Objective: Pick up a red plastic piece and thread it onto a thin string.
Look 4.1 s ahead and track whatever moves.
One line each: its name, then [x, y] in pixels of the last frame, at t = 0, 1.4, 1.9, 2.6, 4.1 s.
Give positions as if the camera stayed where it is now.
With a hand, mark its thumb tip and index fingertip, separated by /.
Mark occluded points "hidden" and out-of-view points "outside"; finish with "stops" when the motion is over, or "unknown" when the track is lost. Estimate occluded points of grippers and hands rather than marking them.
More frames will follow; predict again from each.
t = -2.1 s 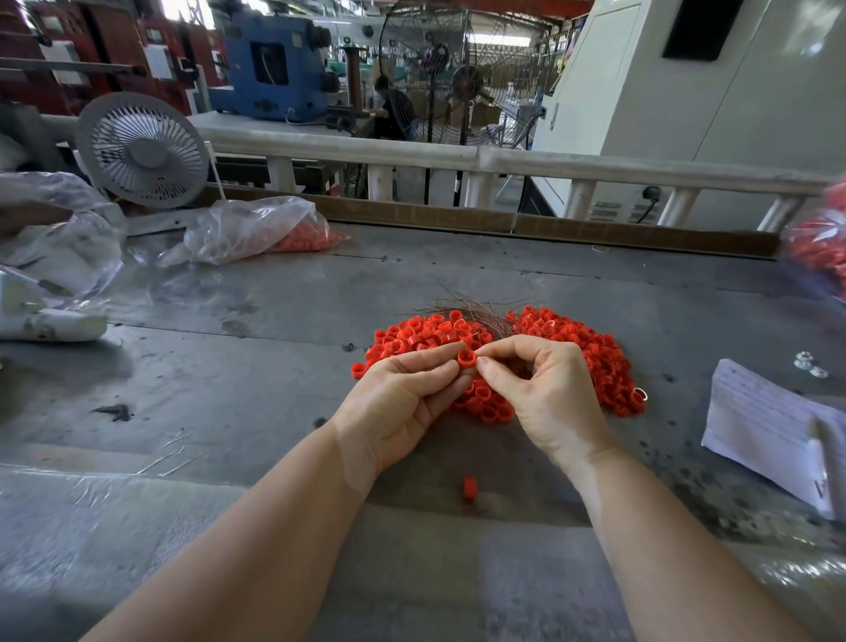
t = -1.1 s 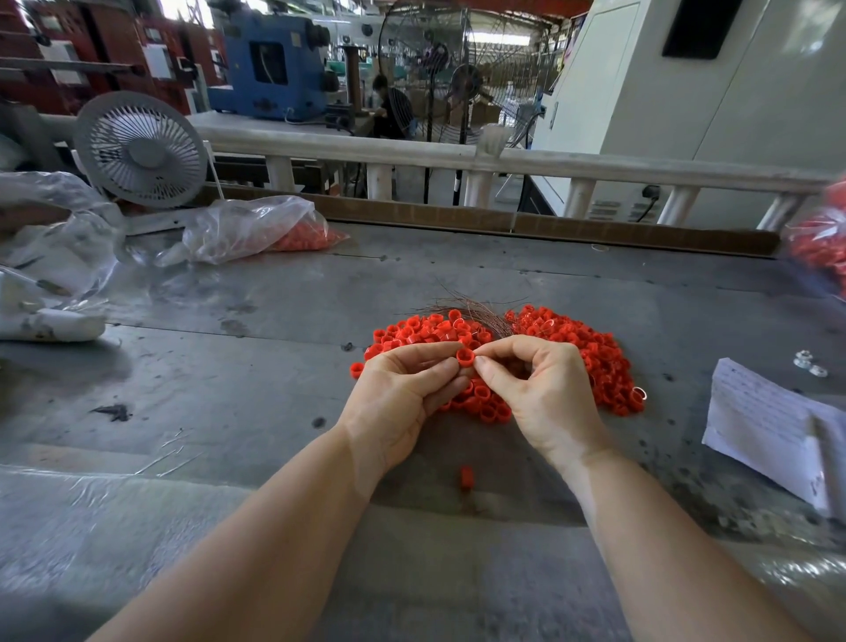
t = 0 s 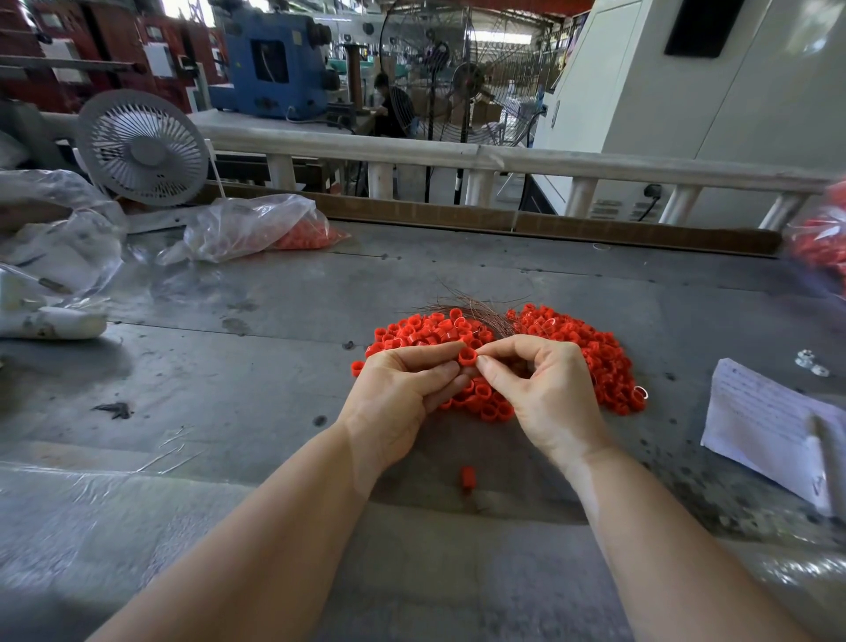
red plastic ring piece: [467, 356] [467, 358] [466, 358] [466, 359] [540, 487]
left hand: [456, 370]/[469, 350] [456, 371]/[469, 353] [457, 371]/[470, 353] [462, 370]/[475, 353] [450, 350]/[457, 341]

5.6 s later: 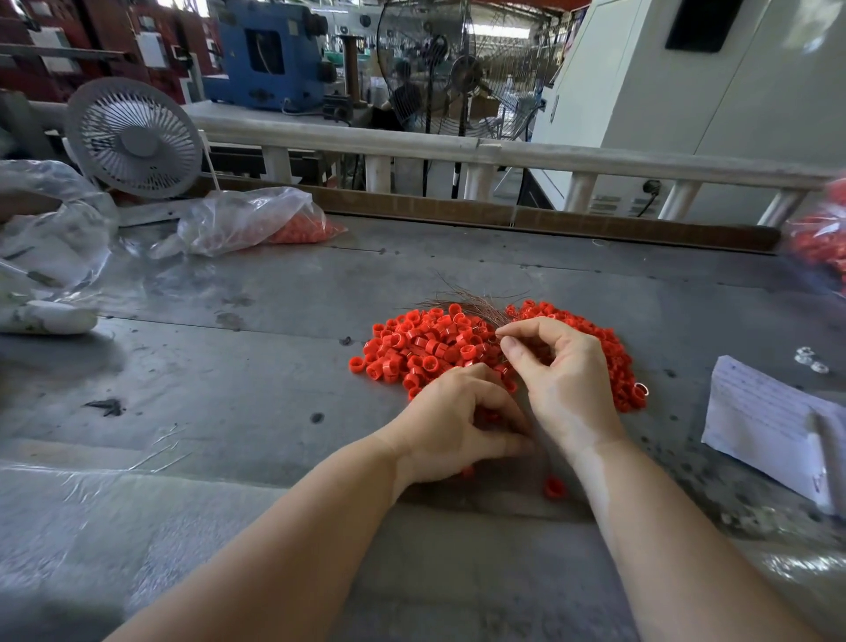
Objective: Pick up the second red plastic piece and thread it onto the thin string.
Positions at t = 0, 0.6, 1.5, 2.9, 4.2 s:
red plastic ring piece: [554, 488] hidden hidden [459, 343] [466, 345]
red plastic ring piece: [467, 471] [458, 459] [476, 487] stops
thin string: [498, 336] [499, 332] [478, 414] stops
left hand: [535, 447]/[535, 428] [510, 395]/[519, 376] [465, 361]/[458, 334] [456, 352]/[470, 332] [466, 356]/[478, 335]
right hand: [503, 337]/[493, 334] [503, 332]/[497, 328] [483, 343]/[474, 344] [482, 345]/[470, 346] [473, 351]/[474, 350]

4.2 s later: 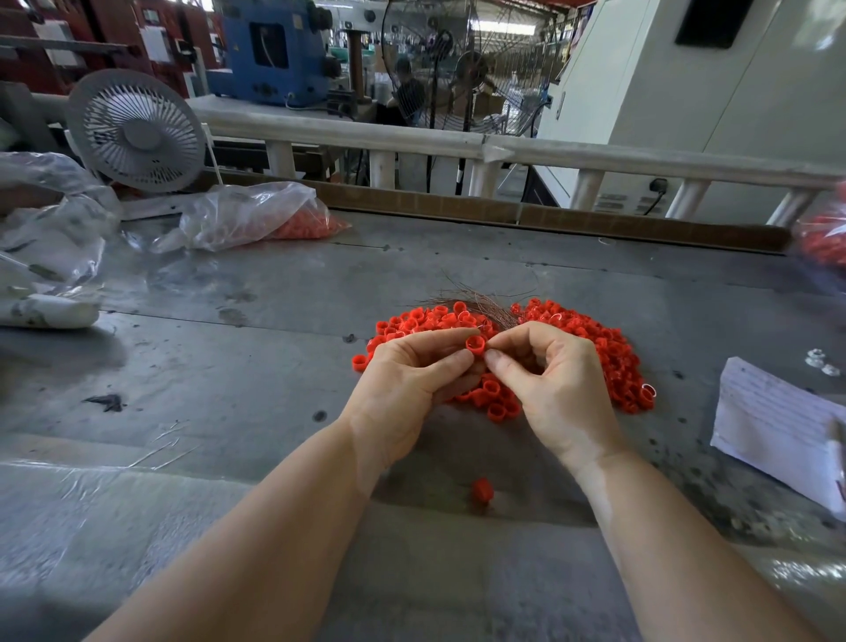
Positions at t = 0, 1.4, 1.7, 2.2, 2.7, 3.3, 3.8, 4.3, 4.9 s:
red plastic ring piece: [482, 490] [482, 490] [481, 489] [472, 475] [466, 466] [474, 476] [468, 469] [468, 469] [473, 475]

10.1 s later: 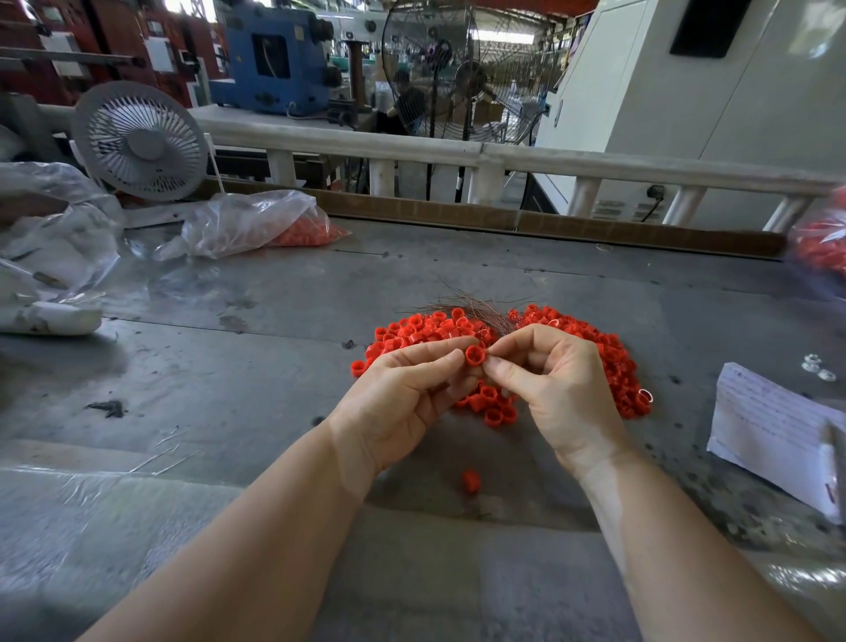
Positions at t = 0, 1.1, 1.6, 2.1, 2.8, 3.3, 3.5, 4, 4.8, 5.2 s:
right hand: [474, 360]/[486, 358] [478, 360]/[471, 360] [482, 357]/[474, 363] [479, 359]/[472, 361] [481, 357]/[469, 354] [477, 354]/[476, 351] [475, 358]/[474, 352] [475, 357]/[472, 358] [477, 359]/[471, 364] [480, 360]/[476, 364]

